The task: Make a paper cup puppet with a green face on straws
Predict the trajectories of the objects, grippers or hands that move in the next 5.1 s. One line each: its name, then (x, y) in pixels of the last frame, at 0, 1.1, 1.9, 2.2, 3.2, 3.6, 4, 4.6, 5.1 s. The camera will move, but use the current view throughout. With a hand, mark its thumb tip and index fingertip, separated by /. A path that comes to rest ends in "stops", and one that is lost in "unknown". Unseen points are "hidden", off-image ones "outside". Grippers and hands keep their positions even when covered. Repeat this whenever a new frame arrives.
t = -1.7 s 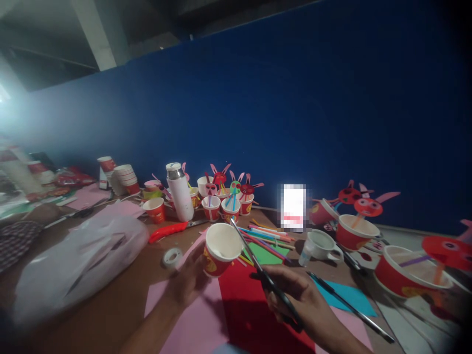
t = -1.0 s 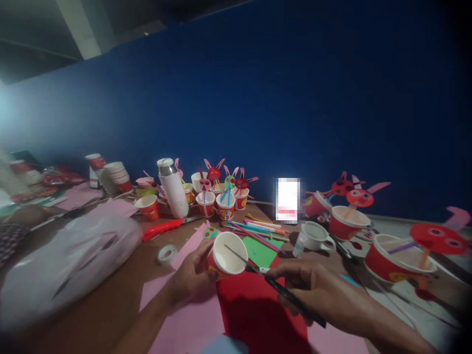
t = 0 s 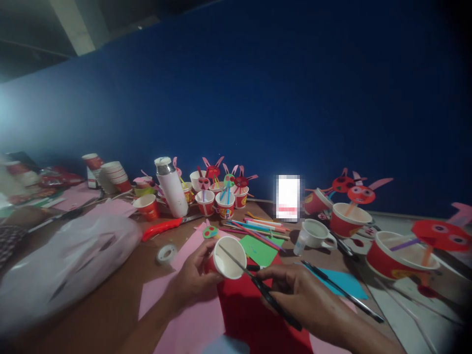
right hand: (267, 301)/(247, 287) (262, 297)/(247, 282) (255, 290)/(245, 280) (254, 287)/(246, 275) (254, 289)/(248, 276) (266, 294)/(250, 282) (254, 286)/(249, 277) (254, 286)/(250, 281) (255, 290)/(246, 276)

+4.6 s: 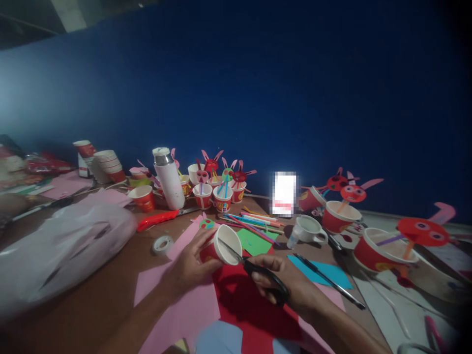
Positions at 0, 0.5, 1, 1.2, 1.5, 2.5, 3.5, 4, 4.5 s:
red paper cup with yellow logo: (223, 246) (223, 244) (225, 246) (225, 245) (224, 244) (227, 243) (219, 235) (230, 253) (246, 275)
black-handled scissors: (251, 267) (250, 270) (248, 269) (248, 270) (248, 269) (247, 266) (265, 238) (255, 248) (259, 244)
left hand: (223, 259)/(220, 229) (225, 256)/(219, 228) (226, 259)/(221, 231) (225, 259)/(220, 230) (224, 258)/(219, 229) (227, 256)/(223, 229) (221, 248)/(207, 219) (241, 267)/(224, 235) (229, 278)/(232, 246)
right hand: (250, 275)/(246, 270) (251, 278)/(242, 265) (263, 283)/(246, 272) (258, 282)/(242, 268) unknown

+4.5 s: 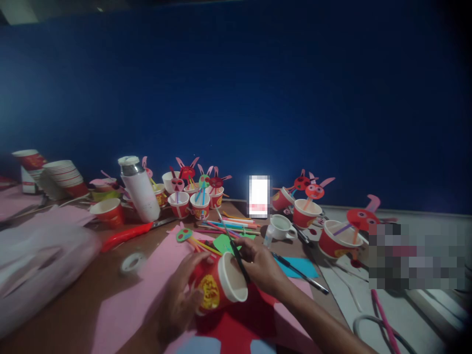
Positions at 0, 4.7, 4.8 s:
left hand: (203, 288)/(208, 255) (214, 272)/(221, 247) (223, 294)/(227, 251)
right hand: (232, 261)/(229, 250) (243, 261)/(235, 244) (244, 261)/(235, 244)

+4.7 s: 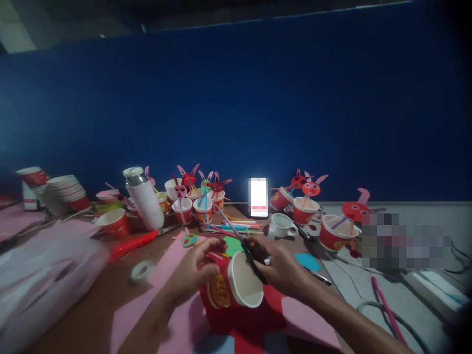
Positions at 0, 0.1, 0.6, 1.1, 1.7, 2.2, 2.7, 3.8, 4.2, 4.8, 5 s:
red paper cup with yellow logo: (234, 281) (236, 280) (221, 289) (211, 277) (198, 263) (203, 252) (210, 254) (207, 250) stops
black-handled scissors: (246, 247) (246, 247) (265, 223) (258, 232) (257, 254) (243, 272) (247, 271) (243, 268) (243, 267) (240, 267) (238, 268)
left hand: (224, 269)/(227, 247) (233, 288)/(234, 251) (230, 325)/(231, 265) unknown
right hand: (249, 259)/(240, 243) (249, 259)/(240, 243) (260, 238)/(257, 220) (256, 244)/(253, 228) (258, 274)/(250, 249) (251, 293)/(233, 278) (261, 288)/(241, 284) (262, 281)/(245, 272) (262, 281)/(244, 275) (258, 283)/(247, 284) (257, 284)/(246, 285)

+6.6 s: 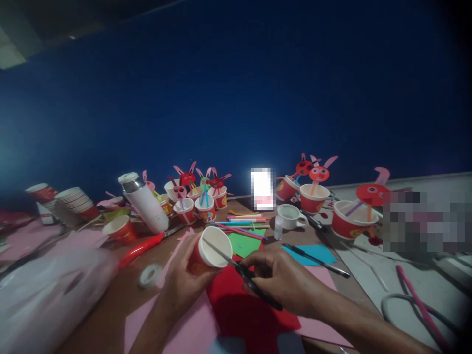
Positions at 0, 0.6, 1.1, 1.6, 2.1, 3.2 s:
black-handled scissors: (242, 270) (242, 269) (240, 266) (240, 268) (241, 261) (242, 266)
right hand: (254, 285)/(240, 282) (255, 283)/(242, 279) (257, 276)/(245, 270) (246, 282)/(237, 278) (257, 269)/(246, 265) (259, 279)/(250, 275)

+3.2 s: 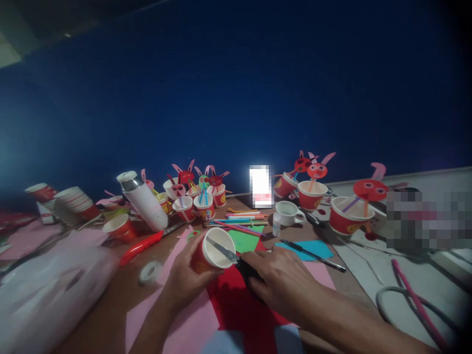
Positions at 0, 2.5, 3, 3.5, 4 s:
red paper cup with yellow logo: (215, 250) (206, 253) (203, 250) (198, 245) (199, 249)
black-handled scissors: (240, 262) (246, 288) (245, 289) (251, 261) (251, 235)
left hand: (222, 265)/(210, 231) (210, 268)/(202, 240) (193, 246)/(202, 233) (188, 234)/(201, 227) (189, 266)/(193, 234)
right hand: (257, 274)/(248, 270) (268, 287)/(260, 292) (266, 289)/(258, 292) (272, 266)/(267, 271) (257, 242)/(247, 236)

